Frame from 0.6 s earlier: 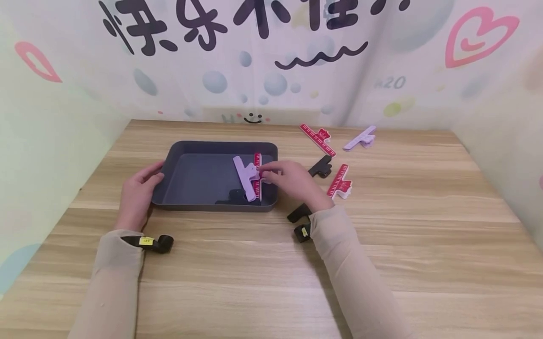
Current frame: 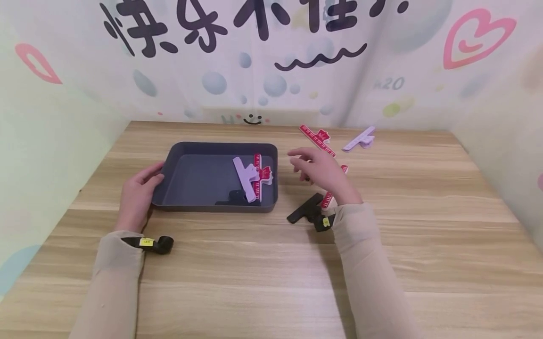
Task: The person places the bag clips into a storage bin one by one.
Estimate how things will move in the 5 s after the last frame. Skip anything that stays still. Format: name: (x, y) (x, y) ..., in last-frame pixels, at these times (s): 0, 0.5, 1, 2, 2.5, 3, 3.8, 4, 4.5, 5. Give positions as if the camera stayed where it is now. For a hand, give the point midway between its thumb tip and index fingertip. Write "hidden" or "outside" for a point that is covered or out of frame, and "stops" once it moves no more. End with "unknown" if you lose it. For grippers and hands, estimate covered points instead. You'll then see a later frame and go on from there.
red and white bag clip: (334, 189) (334, 189) (334, 189) (336, 189) (334, 186) (331, 186) (328, 184) (328, 184) (329, 181) (328, 167)
right hand: (288, 158) (308, 159) (322, 163) (340, 170) (339, 169) (335, 170) (331, 176) (331, 177) (334, 172) (334, 158)

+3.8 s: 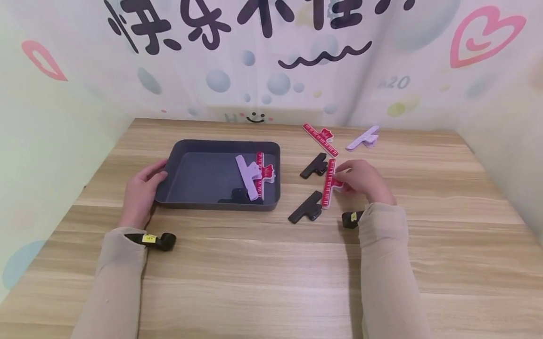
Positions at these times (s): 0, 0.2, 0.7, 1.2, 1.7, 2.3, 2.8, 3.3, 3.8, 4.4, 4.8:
red and white bag clip: (331, 184) (331, 183) (333, 180) (333, 167) (321, 159) (319, 159) (313, 159) (297, 157) (290, 156) (269, 161) (262, 162)
right hand: (333, 175) (334, 177) (337, 171) (337, 157) (326, 149) (323, 149) (317, 149) (303, 149) (295, 149) (274, 155) (267, 155)

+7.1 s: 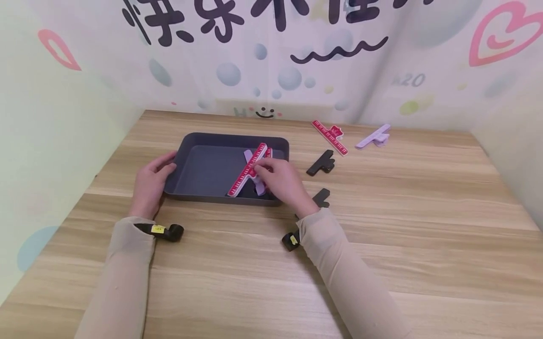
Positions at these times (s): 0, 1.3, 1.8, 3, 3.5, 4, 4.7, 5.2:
red and white bag clip: (249, 170) (243, 174) (241, 175) (242, 173) (241, 173) (241, 172) (232, 169) (232, 169)
right hand: (253, 166) (243, 174) (242, 174) (242, 173) (241, 175) (243, 174) (246, 169) (260, 159)

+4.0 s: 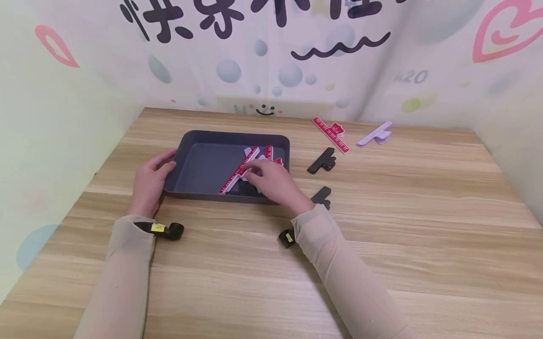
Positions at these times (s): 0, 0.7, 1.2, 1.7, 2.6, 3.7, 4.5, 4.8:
right hand: (243, 172) (246, 168) (260, 157) (286, 145) (338, 135) (363, 147) (351, 136) (346, 132)

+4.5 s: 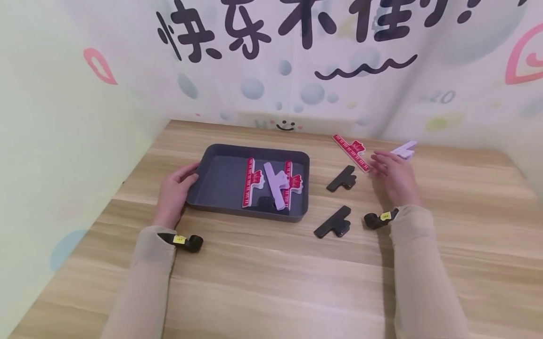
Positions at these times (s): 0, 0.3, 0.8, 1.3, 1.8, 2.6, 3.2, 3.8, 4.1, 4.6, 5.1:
red and white bag clip: (353, 153) (354, 151) (352, 152) (356, 157) (366, 169) (367, 177) (363, 177) (367, 168) (367, 164) (355, 157) (334, 157)
right hand: (373, 153) (367, 149) (358, 150) (362, 154) (374, 165) (377, 166) (367, 170) (373, 162) (373, 157) (360, 152) (340, 150)

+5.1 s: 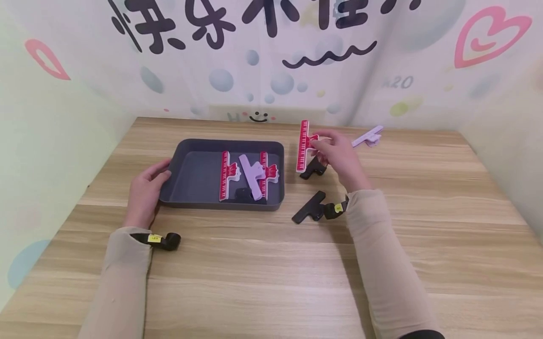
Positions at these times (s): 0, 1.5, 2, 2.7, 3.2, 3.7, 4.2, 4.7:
red and white bag clip: (305, 145) (266, 166) (259, 172) (257, 171) (249, 177) stops
right hand: (311, 138) (269, 160) (263, 164) (258, 167) (259, 171) (265, 164) (286, 151) (306, 143)

